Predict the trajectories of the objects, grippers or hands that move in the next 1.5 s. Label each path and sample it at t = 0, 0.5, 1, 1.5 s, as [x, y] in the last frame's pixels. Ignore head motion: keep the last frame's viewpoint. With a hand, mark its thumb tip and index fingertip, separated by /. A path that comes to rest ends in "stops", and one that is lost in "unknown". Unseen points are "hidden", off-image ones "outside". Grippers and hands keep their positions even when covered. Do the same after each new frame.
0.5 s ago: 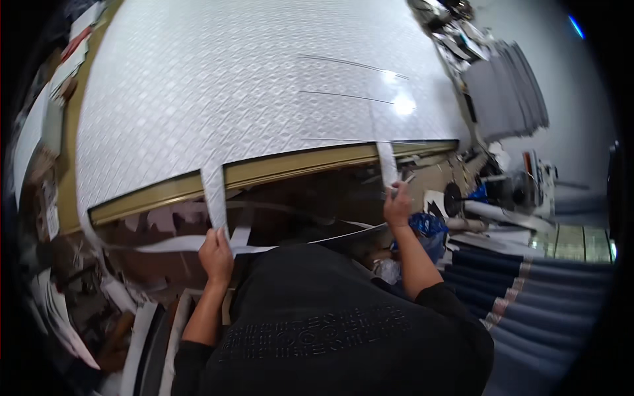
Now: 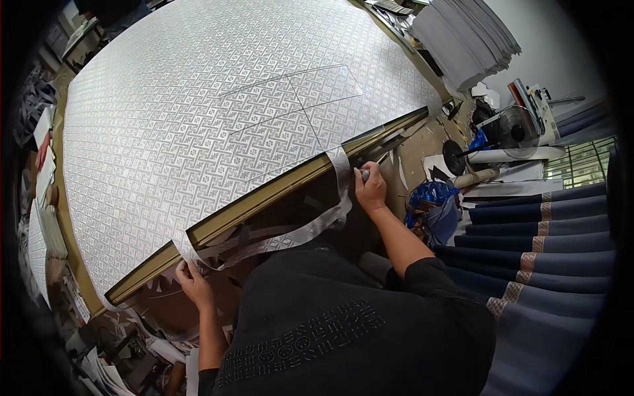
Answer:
clear plastic template with black lines: [295, 109] [286, 119] [265, 111] [180, 159]
slim utility knife: [371, 170] [368, 102] [333, 90] [235, 146]
silver patterned fabric offcut strip: [287, 240] [265, 227] [252, 239] [252, 239]
left hand: [189, 261]/[190, 263] [190, 272]/[182, 274] [205, 292]/[196, 291] [164, 289]/[155, 285]
right hand: [356, 171]/[365, 166] [346, 113]/[360, 98] [307, 101]/[326, 87] [214, 165]/[225, 148]

